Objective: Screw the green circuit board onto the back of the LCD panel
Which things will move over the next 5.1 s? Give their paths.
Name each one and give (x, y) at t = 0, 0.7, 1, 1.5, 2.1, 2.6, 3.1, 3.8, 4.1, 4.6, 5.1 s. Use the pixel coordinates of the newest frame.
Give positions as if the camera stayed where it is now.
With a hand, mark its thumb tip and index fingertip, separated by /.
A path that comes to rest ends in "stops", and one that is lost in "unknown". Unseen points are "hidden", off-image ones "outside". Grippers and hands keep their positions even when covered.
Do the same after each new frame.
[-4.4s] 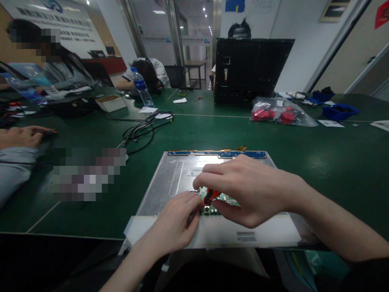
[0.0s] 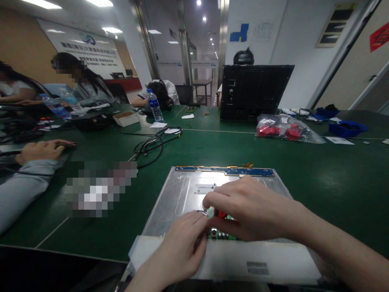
right hand: (211, 223)/(212, 215) (217, 222)/(211, 214) (211, 218)/(214, 212) (212, 218)/(213, 211) (218, 220)/(212, 213) (214, 220)/(218, 215) (211, 226)/(218, 213) (211, 235)/(220, 219) (220, 221)/(214, 214) stops

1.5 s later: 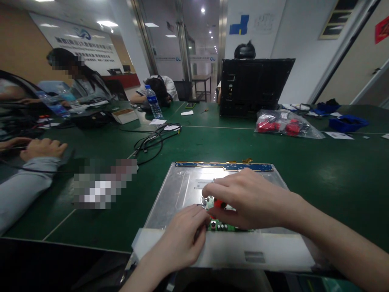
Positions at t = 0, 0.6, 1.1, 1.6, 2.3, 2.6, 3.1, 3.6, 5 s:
right hand: (211, 211)/(211, 205) (217, 212)/(211, 206) (212, 212)/(216, 208) (210, 218)/(216, 206) (209, 226)/(218, 211) (218, 214)/(212, 207) (218, 213)/(213, 207) (218, 211)/(213, 205) (220, 215)/(210, 208)

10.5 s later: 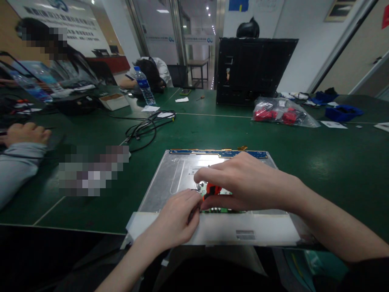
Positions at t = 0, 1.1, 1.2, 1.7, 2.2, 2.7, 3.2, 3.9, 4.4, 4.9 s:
right hand: (203, 205)/(202, 190) (203, 198)/(204, 190) (206, 195)/(202, 189) (204, 196)/(203, 188) (205, 196)/(200, 190) (203, 198)/(202, 190) (202, 205)/(202, 189) (203, 197)/(206, 190) (200, 205)/(203, 189) (201, 202)/(201, 189)

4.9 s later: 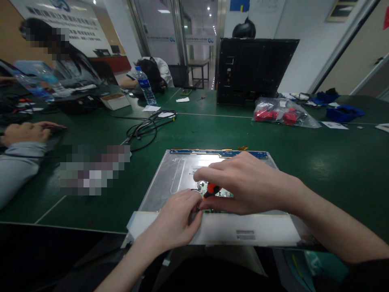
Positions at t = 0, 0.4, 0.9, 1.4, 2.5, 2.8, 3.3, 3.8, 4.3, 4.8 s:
right hand: (202, 201)/(202, 189) (206, 202)/(200, 187) (204, 205)/(201, 190) (203, 207)/(203, 190) (211, 196)/(202, 188) (205, 199)/(201, 185) (205, 197)/(201, 189) (205, 193)/(200, 186) (206, 195)/(201, 187) (205, 197)/(200, 188)

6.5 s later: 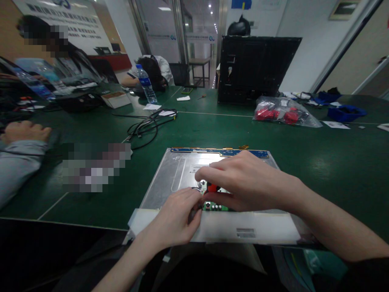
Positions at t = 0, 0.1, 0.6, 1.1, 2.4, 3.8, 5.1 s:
red and black screwdriver: (211, 189) (211, 189) (212, 189) (216, 184) (240, 145) (256, 148) (253, 151)
small metal screw: hidden hidden hidden hidden hidden (209, 164) (238, 180)
left hand: (199, 210)/(200, 212) (199, 209)/(201, 213) (199, 209)/(201, 212) (199, 211)/(200, 214) (193, 196)/(196, 199) (206, 166)/(205, 170) (236, 182)/(241, 184)
right hand: (204, 196)/(204, 186) (204, 196)/(204, 186) (206, 194)/(205, 185) (207, 192)/(207, 180) (233, 151)/(243, 141) (258, 149)/(259, 143) (257, 152)/(256, 145)

